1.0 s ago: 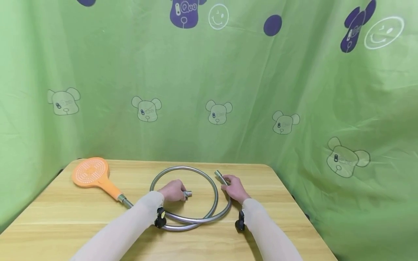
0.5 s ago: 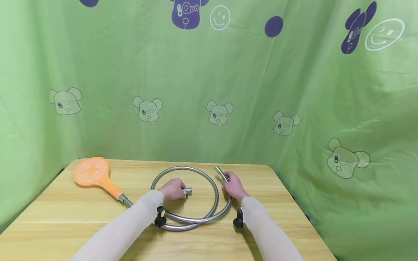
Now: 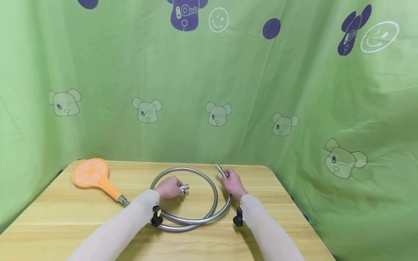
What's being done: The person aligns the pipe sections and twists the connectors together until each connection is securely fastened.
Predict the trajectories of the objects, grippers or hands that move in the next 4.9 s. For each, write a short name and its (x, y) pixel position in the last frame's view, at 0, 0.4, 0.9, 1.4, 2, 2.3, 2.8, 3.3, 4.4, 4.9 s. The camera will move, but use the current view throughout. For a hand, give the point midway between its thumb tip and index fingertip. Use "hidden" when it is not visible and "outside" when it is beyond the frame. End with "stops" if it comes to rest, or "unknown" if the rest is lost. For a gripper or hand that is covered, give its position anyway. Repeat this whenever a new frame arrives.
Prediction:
coiled silver shower hose: (193, 222) (193, 222) (192, 222) (192, 222) (192, 222) (192, 222) (191, 222) (188, 222) (182, 223) (180, 225)
small chrome T-shaped valve connector: (184, 188) (180, 186) (177, 184) (175, 183) (173, 182) (172, 181) (170, 179) stops
left hand: (195, 192) (192, 190) (188, 188) (186, 186) (186, 186) (184, 184) (182, 181) (182, 179) stops
right hand: (231, 174) (232, 174) (232, 174) (231, 170) (230, 168) (228, 168) (224, 166) (215, 167) (198, 172) (193, 174)

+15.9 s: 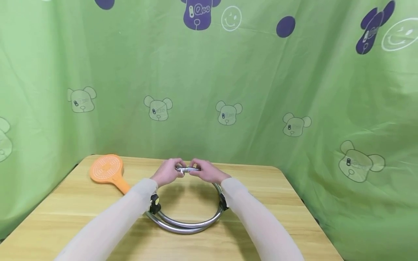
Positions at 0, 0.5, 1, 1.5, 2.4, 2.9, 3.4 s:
small chrome T-shaped valve connector: (182, 170) (182, 170) (182, 169) (183, 169) (190, 162) (199, 161) (205, 162)
right hand: (200, 171) (199, 170) (199, 171) (200, 170) (209, 167) (217, 166) (222, 168)

